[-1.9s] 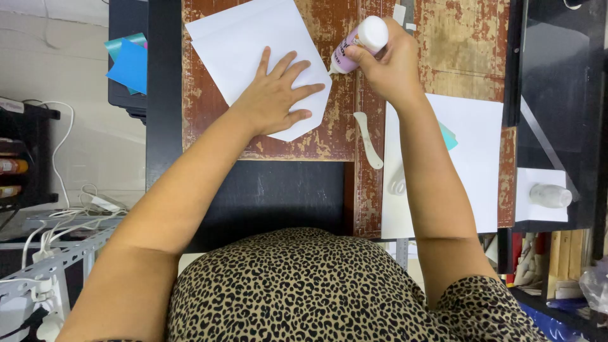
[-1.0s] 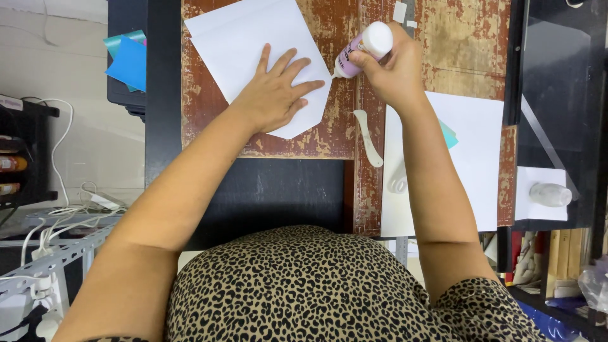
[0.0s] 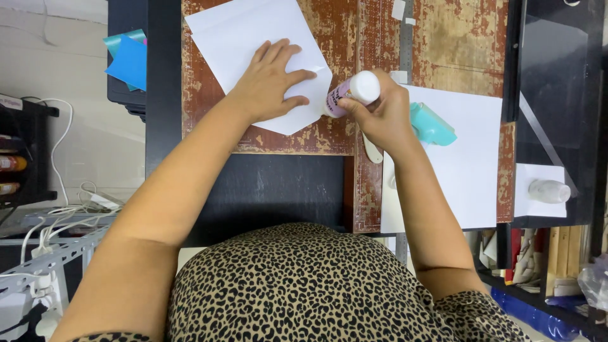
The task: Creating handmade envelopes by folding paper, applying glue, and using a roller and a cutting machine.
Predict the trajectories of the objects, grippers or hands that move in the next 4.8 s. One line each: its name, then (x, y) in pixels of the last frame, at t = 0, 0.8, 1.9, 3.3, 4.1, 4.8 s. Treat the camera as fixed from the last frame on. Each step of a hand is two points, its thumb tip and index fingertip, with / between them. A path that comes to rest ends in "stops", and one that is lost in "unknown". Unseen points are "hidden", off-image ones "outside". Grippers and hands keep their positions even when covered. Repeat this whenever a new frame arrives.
white paper envelope with glued flap: (257, 59) (257, 59) (257, 59) (257, 59) (267, 55) (289, 61)
pink and white glue bottle: (351, 95) (262, 95) (257, 99) (287, 112) (384, 86) (479, 57)
left hand: (309, 101)/(314, 75) (282, 70)/(290, 60) (277, 67)/(287, 52) (289, 100)/(288, 54) (292, 84)/(286, 37) (243, 36)/(242, 25)
right hand: (339, 100)/(355, 91) (247, 112)/(261, 86) (242, 115)/(255, 96) (268, 124)/(276, 109) (400, 78)/(402, 70) (455, 63)/(487, 43)

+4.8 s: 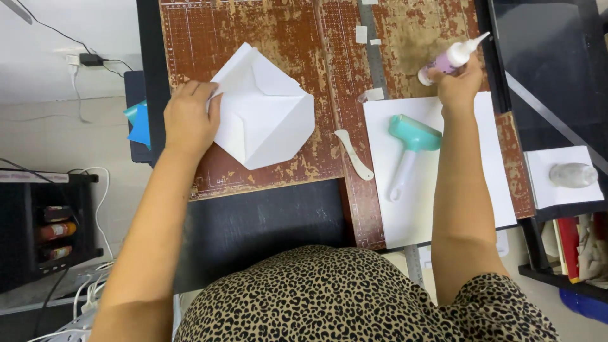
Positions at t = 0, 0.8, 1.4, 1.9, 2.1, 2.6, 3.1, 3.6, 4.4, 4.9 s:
white paper envelope with glued flap: (260, 106) (253, 110) (253, 107) (252, 113) (255, 114) (254, 118) (253, 119) (256, 127) stops
white curved bone folder: (353, 156) (353, 156) (353, 156) (353, 156) (353, 156) (340, 146) (263, 164) (305, 146) (309, 113) (326, 109)
left hand: (217, 95)/(215, 86) (226, 129)/(220, 108) (235, 125)/(220, 107) (235, 134)/(224, 110) (235, 133)/(224, 111) (236, 133)/(223, 119) (239, 136)/(224, 118) (243, 138)/(230, 118) (239, 138)/(233, 119) (236, 141)/(225, 123)
right hand: (426, 70)/(454, 46) (276, 130)/(290, 95) (238, 185)/(244, 135) (259, 141)/(278, 98) (250, 217)/(252, 165) (345, 159)/(344, 139) (273, 179)/(265, 158) (330, 154)/(306, 141) (319, 111)/(304, 108) (338, 122)/(327, 108)

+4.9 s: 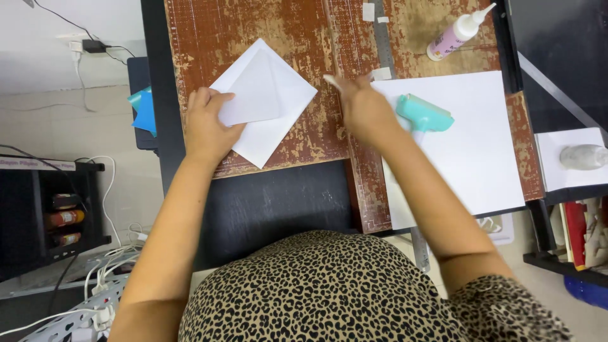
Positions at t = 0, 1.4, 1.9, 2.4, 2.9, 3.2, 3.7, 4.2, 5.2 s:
white paper envelope with glued flap: (261, 102) (254, 96) (252, 93) (261, 104) (261, 99) (269, 41) outside (387, 7) (387, 7)
white curved bone folder: (333, 83) (304, 109) (273, 171) (327, 120) (334, 136) stops
small clear glue cap: (369, 77) (369, 77) (369, 77) (369, 77) (369, 77) (364, 64) outside hidden hidden
left hand: (242, 118)/(231, 99) (282, 125)/(293, 100) (275, 122)/(292, 100) (259, 145)/(215, 101) (286, 133)/(269, 121) (267, 79)/(250, 57) outside (278, 63)/(267, 42) outside
right hand: (345, 96)/(335, 82) (311, 142)/(307, 112) (289, 202)/(277, 176) (336, 141)/(332, 123) (302, 146)/(318, 104) (361, 80)/(361, 68) outside outside outside

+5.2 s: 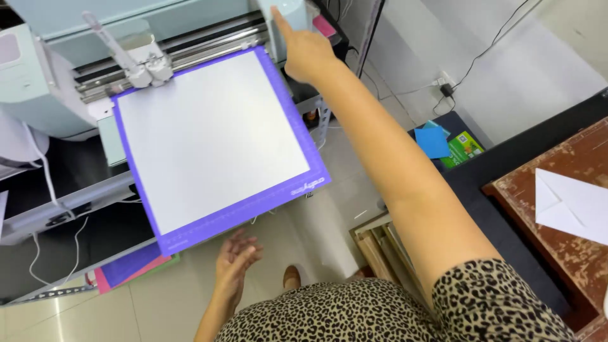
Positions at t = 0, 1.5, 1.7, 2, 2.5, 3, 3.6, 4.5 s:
white folded envelope with loose flaps: (573, 204) outside outside outside stops
white curved bone folder: (599, 284) (599, 284) (599, 284) (599, 284) outside outside stops
purple cutting mat: (219, 147) hidden hidden outside (574, 171) (559, 178) (533, 173) (568, 171)
white cut-out envelope blank: (214, 141) hidden hidden hidden hidden (548, 241) (546, 235) (574, 233)
white paper offcut frame: hidden hidden hidden hidden outside (580, 209) (549, 177) (583, 171)
right hand: (304, 62)/(275, 11) outside outside outside (601, 298)/(604, 291) (588, 241)/outside (580, 241)/outside (541, 210)/(565, 207)

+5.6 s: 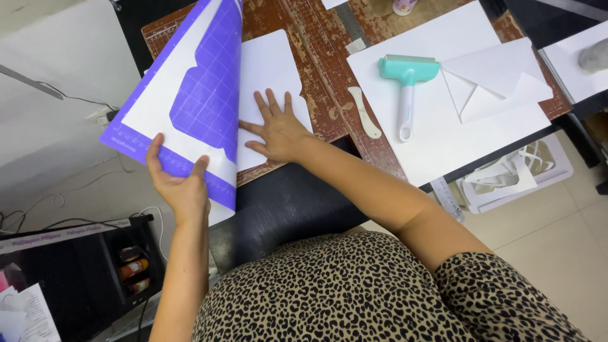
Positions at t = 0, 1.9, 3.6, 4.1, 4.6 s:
purple cutting mat: (190, 100) (135, 104) (224, 103) (276, 110) (231, 118)
white cut-out envelope blank: (272, 93) (417, 45) hidden hidden hidden
white paper offcut frame: (148, 116) (196, 175) hidden hidden outside
left hand: (207, 157)/(157, 135) (78, 187)/(77, 172) (186, 215)/(180, 217) (233, 197)/(231, 191) (275, 202)/(270, 204)
right hand: (245, 145)/(240, 122) (496, 39)/(502, 28) unknown

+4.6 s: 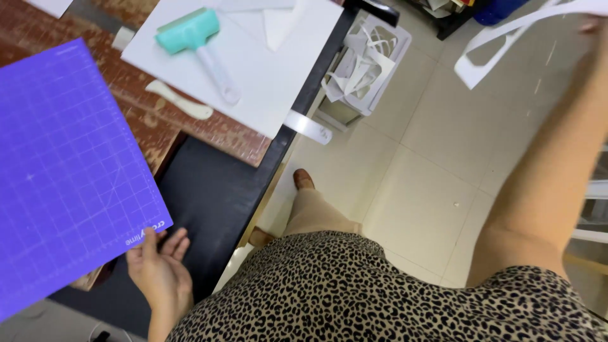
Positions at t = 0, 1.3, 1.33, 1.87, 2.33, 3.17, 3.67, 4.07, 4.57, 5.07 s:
purple cutting mat: (43, 177) (73, 140) (73, 140) (73, 140) (73, 140) (8, 158) (14, 145) outside stops
large square white paper sheet: (233, 52) (233, 52) (233, 52) (233, 52) (224, 43) outside (180, 11) (110, 36) (9, 72) (73, 131)
left hand: (148, 229)/(147, 233) (288, 95)/(273, 85) (287, 92)/(274, 84) (285, 88)/(278, 86) (284, 93)/(276, 87) (86, 176)/(49, 171) (109, 162)/(77, 151) (34, 162)/(137, 143) outside outside
right hand: (572, 18)/outside outside outside outside (344, 9)/(338, 12) outside unknown

